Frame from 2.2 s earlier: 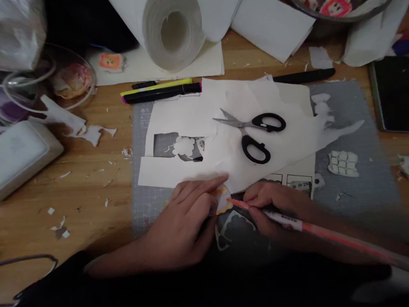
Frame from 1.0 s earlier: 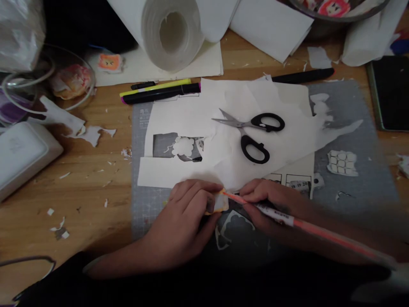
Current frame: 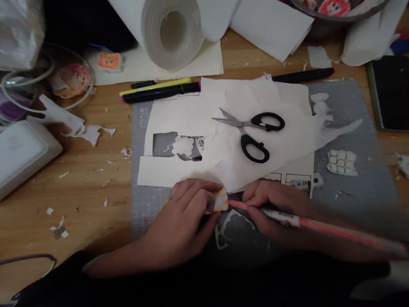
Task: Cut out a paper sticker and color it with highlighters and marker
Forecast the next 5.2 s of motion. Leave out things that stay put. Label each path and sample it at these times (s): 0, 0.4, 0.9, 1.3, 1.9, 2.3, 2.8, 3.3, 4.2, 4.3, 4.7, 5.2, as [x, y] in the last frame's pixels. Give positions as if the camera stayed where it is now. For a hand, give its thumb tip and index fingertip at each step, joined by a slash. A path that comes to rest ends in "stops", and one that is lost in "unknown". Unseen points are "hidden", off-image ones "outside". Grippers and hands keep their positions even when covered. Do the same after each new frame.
orange highlighter pen: [300, 222] [297, 218] [301, 218] [300, 215] [299, 222] [303, 213] [301, 217] [298, 218] [299, 220] [299, 221] [297, 222] [297, 217]
left hand: [214, 210]/[211, 215] [214, 209]/[213, 214] [214, 209]/[211, 215] [214, 209]/[212, 214] [214, 209]/[211, 213] [215, 208]/[211, 214] [218, 211]/[209, 207] [217, 211]/[209, 211] [214, 212]/[211, 214] [212, 213]/[211, 212] [217, 211]/[207, 207] [213, 211]/[206, 212]
right hand: [246, 205]/[250, 211] [247, 201]/[254, 208] [249, 204]/[255, 209] [249, 202]/[256, 209] [246, 208]/[253, 213] [248, 200]/[256, 207] [247, 208]/[255, 211] [246, 205]/[251, 207] [246, 209]/[254, 215] [247, 209]/[254, 215] [245, 214]/[250, 215] [244, 205]/[247, 206]

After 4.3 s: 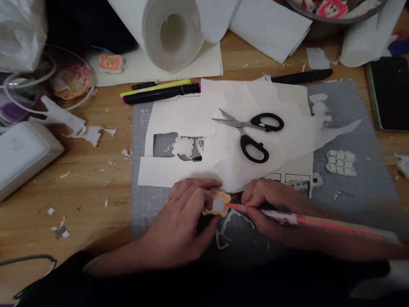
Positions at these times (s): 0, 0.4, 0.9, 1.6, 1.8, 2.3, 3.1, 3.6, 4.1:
right hand: [246, 209]/[253, 214] [245, 214]/[250, 215] [244, 205]/[246, 206] [247, 203]/[251, 206] [244, 207]/[251, 210] [247, 208]/[255, 212] [244, 206]/[247, 206] [246, 208]/[253, 210] [245, 204]/[252, 205]

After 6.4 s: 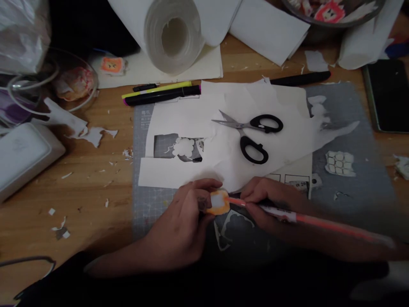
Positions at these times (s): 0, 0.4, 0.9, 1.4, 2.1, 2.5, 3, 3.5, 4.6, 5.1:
orange highlighter pen: [297, 218] [297, 219] [292, 217] [296, 219] [298, 216] [291, 217] [293, 216] [297, 217] [296, 228] [296, 227]
left hand: [207, 212]/[211, 211] [203, 215]/[214, 210] [215, 212]/[212, 203] [214, 212]/[212, 204] [211, 212]/[215, 202] [209, 213]/[217, 202] [209, 213]/[215, 205] [208, 213]/[215, 204] [208, 211]/[212, 208] [210, 212]/[212, 208]
right hand: [244, 205]/[250, 208] [249, 207]/[255, 212] [244, 207]/[244, 204] [246, 205]/[248, 207] [246, 203]/[252, 207] [244, 205]/[244, 204] [243, 204]/[248, 203] [244, 203]/[250, 206] [244, 215]/[249, 217] [244, 218]/[249, 218]

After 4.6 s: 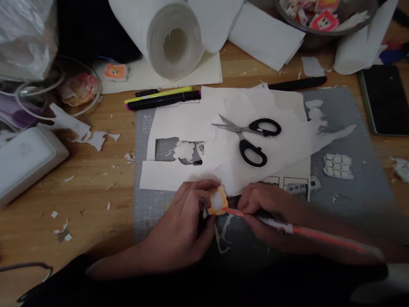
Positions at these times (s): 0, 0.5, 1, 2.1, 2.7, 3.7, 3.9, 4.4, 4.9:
orange highlighter pen: [294, 229] [294, 229] [297, 227] [292, 229] [285, 232] [298, 228] [294, 230] [290, 223] [296, 229]
right hand: [244, 217]/[248, 219] [244, 220]/[248, 220] [244, 214]/[248, 217] [240, 222]/[242, 221] [238, 223]/[229, 216] [245, 220]/[244, 219] [244, 219]/[243, 220] [246, 209]/[245, 206] [245, 217]/[246, 216]

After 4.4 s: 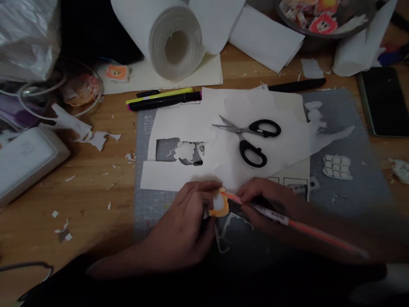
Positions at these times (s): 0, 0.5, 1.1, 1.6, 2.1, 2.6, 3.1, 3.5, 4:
small white paper sticker with orange border: [219, 203] [219, 201] [218, 201] [219, 200] [219, 199] [223, 204] [227, 213] stops
orange highlighter pen: [289, 223] [296, 229] [293, 229] [286, 231] [286, 228] [284, 211] [283, 204] [285, 205] [289, 200]
left hand: [208, 217]/[217, 210] [209, 216]/[213, 210] [210, 215]/[214, 212] [213, 213]/[212, 209] [212, 211]/[208, 207] [217, 216]/[213, 210] [220, 224]/[217, 216] stops
right hand: [246, 209]/[245, 206] [245, 217]/[246, 216] [244, 219]/[245, 218] [237, 224]/[234, 217] [237, 224]/[234, 216] [237, 218]/[234, 214] [241, 215]/[235, 211] [242, 207]/[238, 210] [243, 202]/[243, 206]

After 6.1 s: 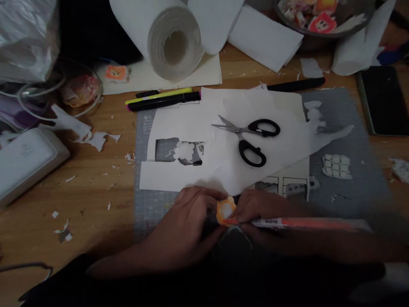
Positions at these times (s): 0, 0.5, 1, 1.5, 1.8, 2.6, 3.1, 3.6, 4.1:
orange highlighter pen: [284, 223] [285, 214] [296, 201] [284, 222] [288, 210] [286, 219] [293, 209] [287, 213] [297, 203]
right hand: [242, 230]/[238, 227] [240, 216]/[234, 213] [252, 205]/[255, 212] [242, 227]/[238, 226] [245, 208]/[243, 209] [242, 220]/[236, 219] [246, 204]/[245, 208] [242, 212]/[238, 210] [251, 208]/[253, 212]

